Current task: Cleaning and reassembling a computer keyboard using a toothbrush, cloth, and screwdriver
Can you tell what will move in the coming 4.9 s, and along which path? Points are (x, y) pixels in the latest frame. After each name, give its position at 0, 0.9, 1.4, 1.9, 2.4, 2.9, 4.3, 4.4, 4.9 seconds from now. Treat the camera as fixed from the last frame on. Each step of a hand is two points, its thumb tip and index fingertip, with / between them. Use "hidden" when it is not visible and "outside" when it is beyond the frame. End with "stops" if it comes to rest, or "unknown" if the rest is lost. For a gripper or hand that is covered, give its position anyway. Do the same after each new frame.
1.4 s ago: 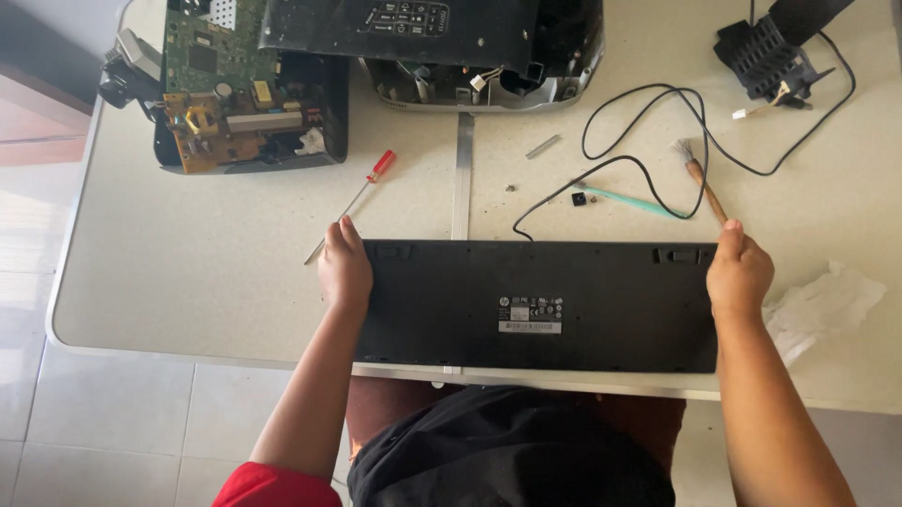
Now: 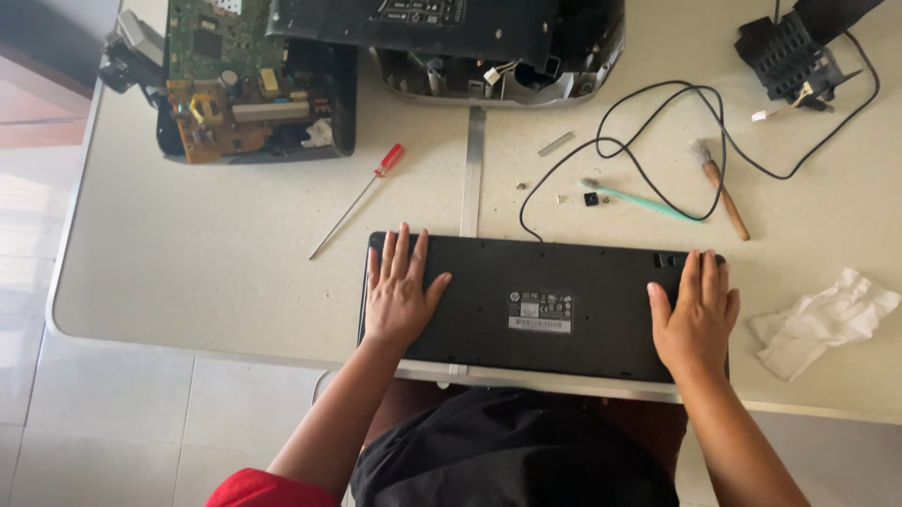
black HP keyboard: (543, 307) (543, 299) (543, 299) (543, 304) (547, 300) (549, 298) (560, 275) (563, 274) (578, 273)
left hand: (444, 274)/(419, 231) (531, 323)/(519, 272) (420, 278)/(400, 244) (352, 241)/(362, 253) (357, 235)/(365, 239) (368, 224)/(373, 232) (373, 281)/(361, 298) (375, 281)/(362, 298) (440, 306)/(431, 261)
right hand: (654, 285)/(696, 252) (560, 315)/(586, 270) (661, 296)/(691, 266) (755, 265)/(744, 276) (755, 276)/(749, 273) (731, 249)/(730, 251) (615, 351)/(627, 292) (577, 344)/(573, 294) (564, 319)/(555, 277)

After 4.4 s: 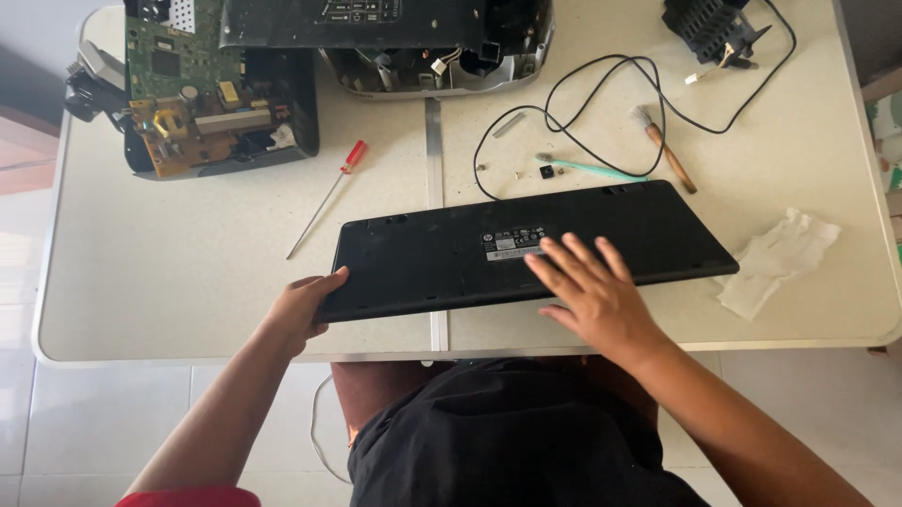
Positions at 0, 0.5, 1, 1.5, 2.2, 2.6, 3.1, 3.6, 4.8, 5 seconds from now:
black HP keyboard: (527, 248) (532, 239) (527, 238) (520, 274) (505, 279) stops
small silver screw: (519, 175) (519, 175) (519, 175) (519, 175) (519, 175) (519, 175) (519, 175) (519, 175) (469, 310) (476, 306)
left hand: (348, 272)/(339, 291) (407, 282)/(393, 241) (479, 272)/(479, 245) (479, 327)/(484, 309) (503, 297)/(495, 246) (374, 258)/(349, 237) (349, 243)/(344, 254) (349, 252)/(346, 255) (471, 319)/(467, 303) (479, 321)/(475, 315)
right hand: (543, 308)/(530, 259) (526, 283)/(513, 246) (528, 286)/(522, 235) (600, 330)/(591, 298) (631, 256)/(658, 221) (662, 244)/(688, 222) (674, 213)/(682, 213) (585, 192)/(579, 183) (473, 309)/(472, 302) (484, 313)/(479, 310)

